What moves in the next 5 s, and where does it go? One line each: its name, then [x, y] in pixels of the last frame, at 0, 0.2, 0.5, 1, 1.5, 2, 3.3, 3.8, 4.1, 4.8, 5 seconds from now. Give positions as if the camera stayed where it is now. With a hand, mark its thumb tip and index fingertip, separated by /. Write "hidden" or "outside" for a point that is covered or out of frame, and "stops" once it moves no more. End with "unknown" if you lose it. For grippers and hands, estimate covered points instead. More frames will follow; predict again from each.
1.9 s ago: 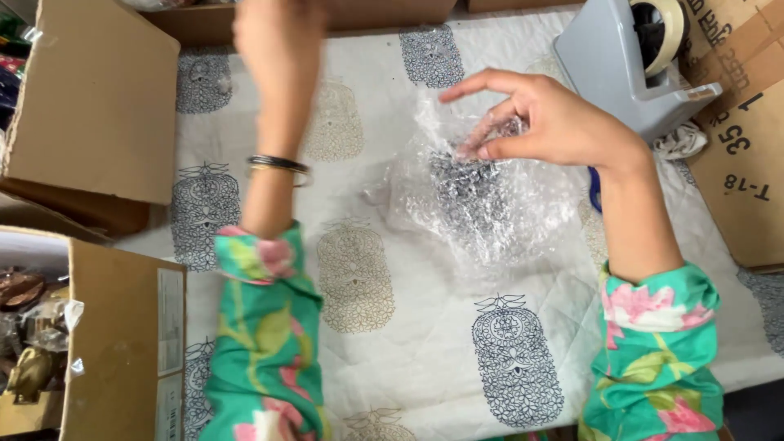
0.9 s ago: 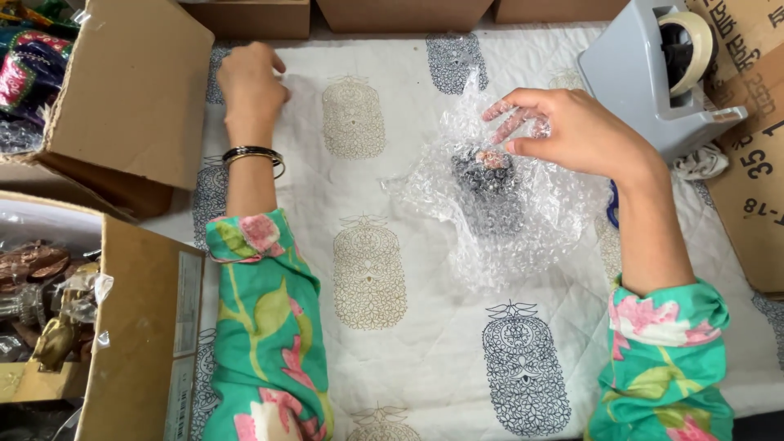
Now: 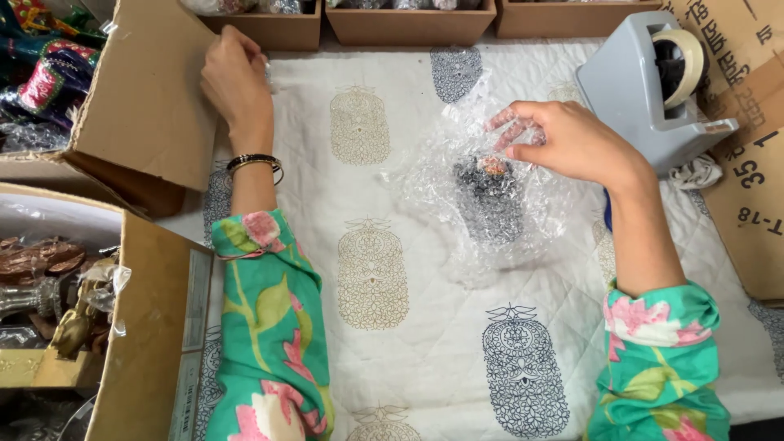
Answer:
clear bubble wrap sheet: [490, 184] [494, 183] [491, 183] [487, 184] [504, 193] [504, 186] [531, 192] [518, 186] [529, 189] [524, 194] [521, 194]
left hand: [262, 63]/[254, 58] [256, 66]/[256, 63] [266, 85]/[274, 85] [283, 81]/[277, 72] [475, 128]/[478, 102] [490, 93]/[476, 82] [485, 132]/[485, 64] [490, 117]/[483, 78] [489, 83]/[480, 72] [470, 81]/[465, 70] [477, 73]/[467, 63]
right hand: [509, 152]/[494, 127] [509, 153]/[492, 128] [509, 152]/[493, 124] [505, 151]/[490, 127] [505, 145]/[490, 125] [514, 99]/[508, 105] [539, 72]/[532, 71] [525, 85]/[524, 85] [506, 94]/[509, 94] [508, 110]/[495, 101] [510, 105]/[498, 99]

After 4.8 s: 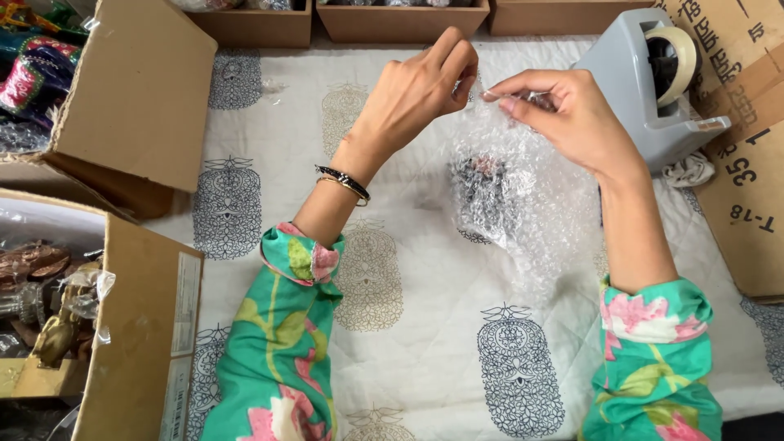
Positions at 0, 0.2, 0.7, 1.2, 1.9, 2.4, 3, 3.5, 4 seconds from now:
clear bubble wrap sheet: [519, 190] [516, 190] [486, 127] [525, 118] [515, 121] [526, 123] [526, 131] [534, 131] [568, 123]
left hand: [465, 77]/[460, 65] [471, 68]/[461, 58] [445, 59]/[435, 49] [484, 34]/[459, 3] [493, 54]/[463, 5] [495, 75]/[494, 58] [492, 95]/[490, 78] [514, 141]/[518, 121] [536, 110]/[517, 86]
right hand: [503, 105]/[490, 96] [505, 100]/[493, 94] [519, 76]/[524, 44] [519, 86]/[505, 59] [508, 86]/[519, 35] [521, 67]/[535, 34] [520, 68]/[521, 56] [551, 58]/[546, 61] [566, 37]/[569, 27]

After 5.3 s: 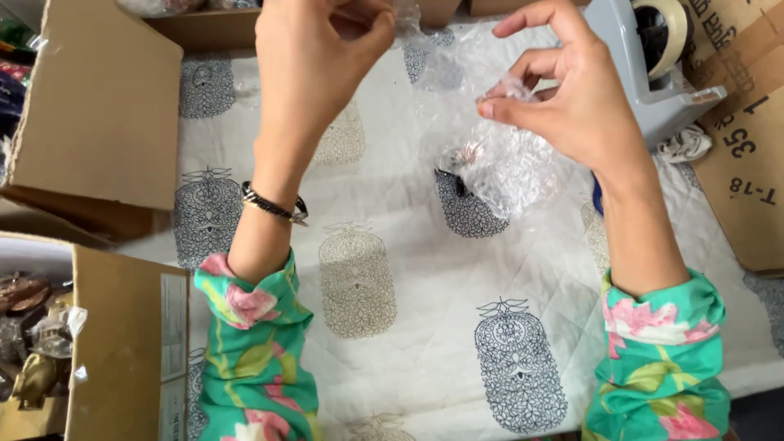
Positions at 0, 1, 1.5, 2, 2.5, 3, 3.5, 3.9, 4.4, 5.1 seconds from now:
clear bubble wrap sheet: [490, 129] [510, 160] [531, 170] [529, 170] [531, 150] [533, 147] [462, 147] [439, 164] [447, 160] [444, 174]
left hand: [388, 17]/[382, 8] [398, 39]/[388, 41] [161, 16]/[145, 0] [198, 53]/[204, 43] [467, 56]/[473, 46] [488, 82]/[489, 53] outside [382, 22]/[379, 74] [489, 103]/[452, 87] [463, 103]/[450, 97]
right hand: [482, 111]/[504, 38] [485, 134]/[477, 113] [507, 126]/[502, 108] [506, 120]/[501, 104] [509, 107]/[497, 93] [522, 98]/[510, 75] [512, 110]/[503, 71] [508, 104]/[497, 104] [510, 88]/[505, 99] [487, 137]/[490, 96]

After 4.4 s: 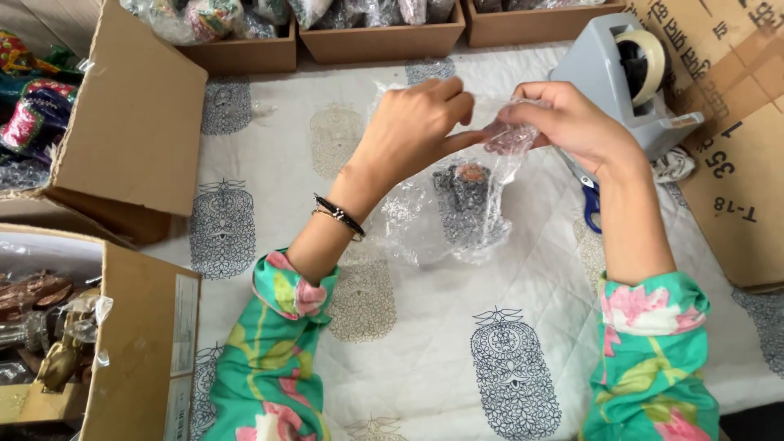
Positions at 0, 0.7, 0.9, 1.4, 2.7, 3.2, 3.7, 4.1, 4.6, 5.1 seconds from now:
clear bubble wrap sheet: [451, 178] [447, 190] [442, 192] [480, 211] [471, 193] [465, 198] [470, 206] [472, 211] [474, 207] [442, 175]
left hand: [486, 126]/[454, 114] [463, 127]/[452, 122] [455, 126]/[443, 121] [290, 60]/[278, 64] [441, 108]/[442, 104] [452, 111]/[452, 112] [463, 115]/[455, 92] [483, 129]/[473, 116] [478, 116]/[473, 60] [407, 75]/[408, 73]
right hand: [507, 114]/[503, 123] [486, 157]/[488, 121] [486, 161]/[487, 131] [502, 181]/[494, 147] [505, 162]/[488, 138] [501, 115]/[495, 97] [492, 117]/[488, 113] [492, 110]/[489, 110] [487, 139]/[480, 92] [502, 154]/[493, 120]

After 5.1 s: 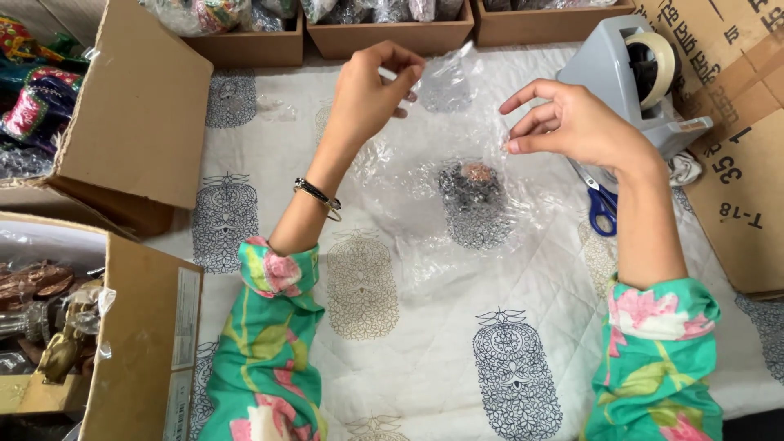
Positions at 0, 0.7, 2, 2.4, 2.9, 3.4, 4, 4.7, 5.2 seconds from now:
clear bubble wrap sheet: [451, 172] [446, 195] [462, 189] [463, 191] [470, 199] [466, 198] [460, 187] [461, 163] [479, 160]
small black painted elephant figurine: [469, 181] [469, 181] [469, 181] [469, 181] [469, 181] [469, 181] [469, 181] [501, 186] [599, 158]
left hand: [417, 68]/[418, 67] [408, 83]/[397, 75] [466, 158]/[465, 121] [466, 153]/[461, 117] [471, 160]/[469, 122] [465, 153]/[467, 119] [463, 124]/[462, 98] [484, 203]/[453, 143] [483, 229]/[456, 141]
right hand: [512, 152]/[504, 117] [501, 163]/[493, 154] [535, 103]/[541, 106] [537, 92]/[543, 96] [659, 127]/[678, 132] [687, 227]/[702, 225] [677, 234]/[662, 208] [496, 186]/[528, 119] [574, 140]/[624, 97]

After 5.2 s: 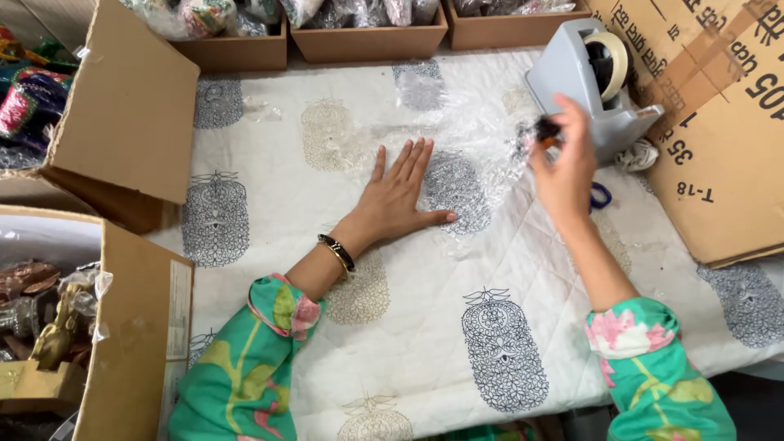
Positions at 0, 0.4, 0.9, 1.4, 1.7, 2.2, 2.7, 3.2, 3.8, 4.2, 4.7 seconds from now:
clear bubble wrap sheet: [447, 159] [441, 196] [439, 195] [430, 187] [438, 180] [446, 181] [447, 171] [446, 174] [447, 179] [448, 171] [450, 169]
small black painted elephant figurine: [539, 137] [501, 170] [478, 170] [461, 181] [464, 187] [445, 176] [444, 176] [443, 177] [443, 180] [452, 173] [476, 155]
left hand: [454, 221]/[425, 143] [456, 249]/[437, 152] [404, 203]/[387, 150] [408, 191]/[387, 189] [427, 187]/[397, 166] [391, 185]/[390, 187] [293, 121]/[290, 128] [267, 122]/[272, 124] [405, 221]/[409, 187] [400, 234]/[411, 180] [434, 220]/[430, 214]
right hand: [528, 138]/[565, 99] [508, 178]/[523, 165] [486, 163]/[494, 158] [468, 176]/[480, 170] [463, 181]/[475, 177] [427, 239]/[414, 206] [430, 246]/[431, 233] [428, 249]/[427, 230] [447, 212]/[441, 178] [461, 194]/[465, 159] [499, 160]/[493, 148]

